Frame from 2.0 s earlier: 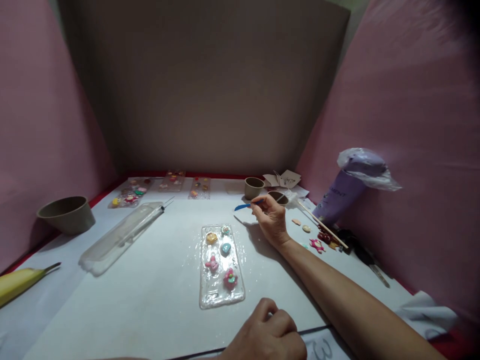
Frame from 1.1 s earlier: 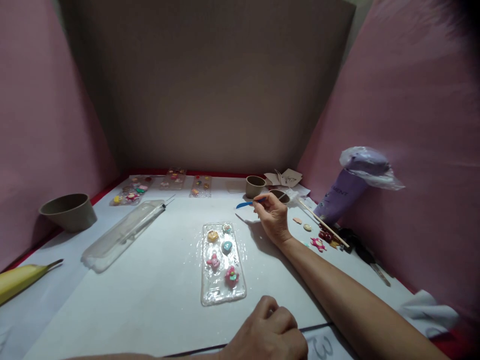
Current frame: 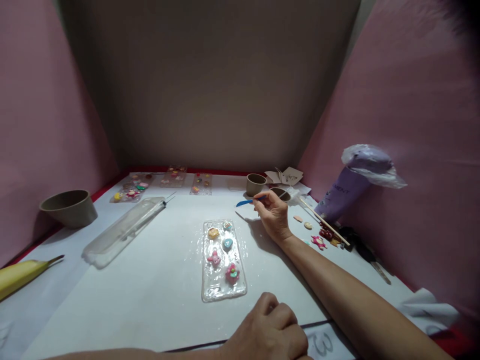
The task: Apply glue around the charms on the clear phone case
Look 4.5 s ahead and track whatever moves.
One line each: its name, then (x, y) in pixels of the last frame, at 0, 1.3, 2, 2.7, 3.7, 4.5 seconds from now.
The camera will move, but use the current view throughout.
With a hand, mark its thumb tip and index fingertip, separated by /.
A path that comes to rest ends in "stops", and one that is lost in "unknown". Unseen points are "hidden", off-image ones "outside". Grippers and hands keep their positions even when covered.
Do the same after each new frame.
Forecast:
left hand: (322, 356)/(294, 355) (321, 351)/(294, 355) (322, 354)/(291, 352) outside outside (313, 359)/outside

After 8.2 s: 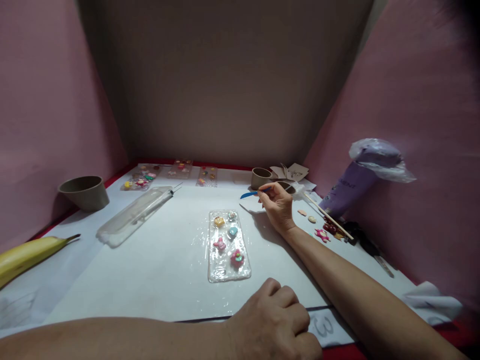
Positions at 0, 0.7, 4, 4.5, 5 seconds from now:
blue plastic spatula: (253, 193) (254, 194) (242, 195) (234, 200) (234, 199)
right hand: (259, 192)/(260, 190) (259, 192)/(260, 190) (252, 191)/(252, 191) (242, 199)/(240, 198) (244, 199)/(242, 198)

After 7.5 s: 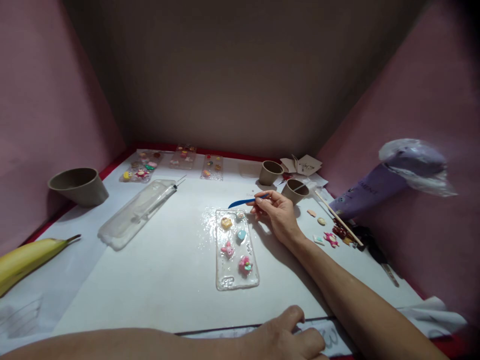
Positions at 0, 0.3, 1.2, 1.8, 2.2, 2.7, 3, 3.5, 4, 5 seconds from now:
right hand: (255, 198)/(257, 197) (256, 198)/(257, 197) (259, 197)/(263, 197) (258, 198)/(261, 195) (258, 197)/(259, 195) (256, 198)/(256, 194) (254, 204)/(247, 200) (252, 204)/(244, 202) (255, 205)/(246, 202) (255, 204)/(249, 201)

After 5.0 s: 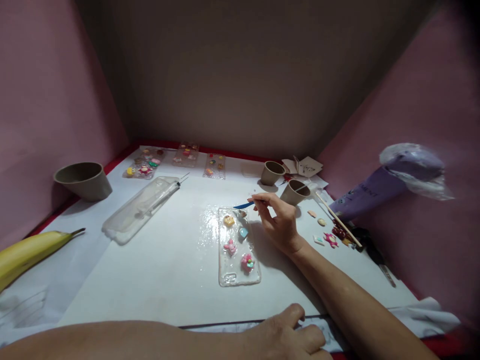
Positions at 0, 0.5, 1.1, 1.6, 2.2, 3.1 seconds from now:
right hand: (258, 202)/(253, 199) (259, 202)/(252, 198) (259, 203)/(251, 200) (252, 203)/(243, 203) stops

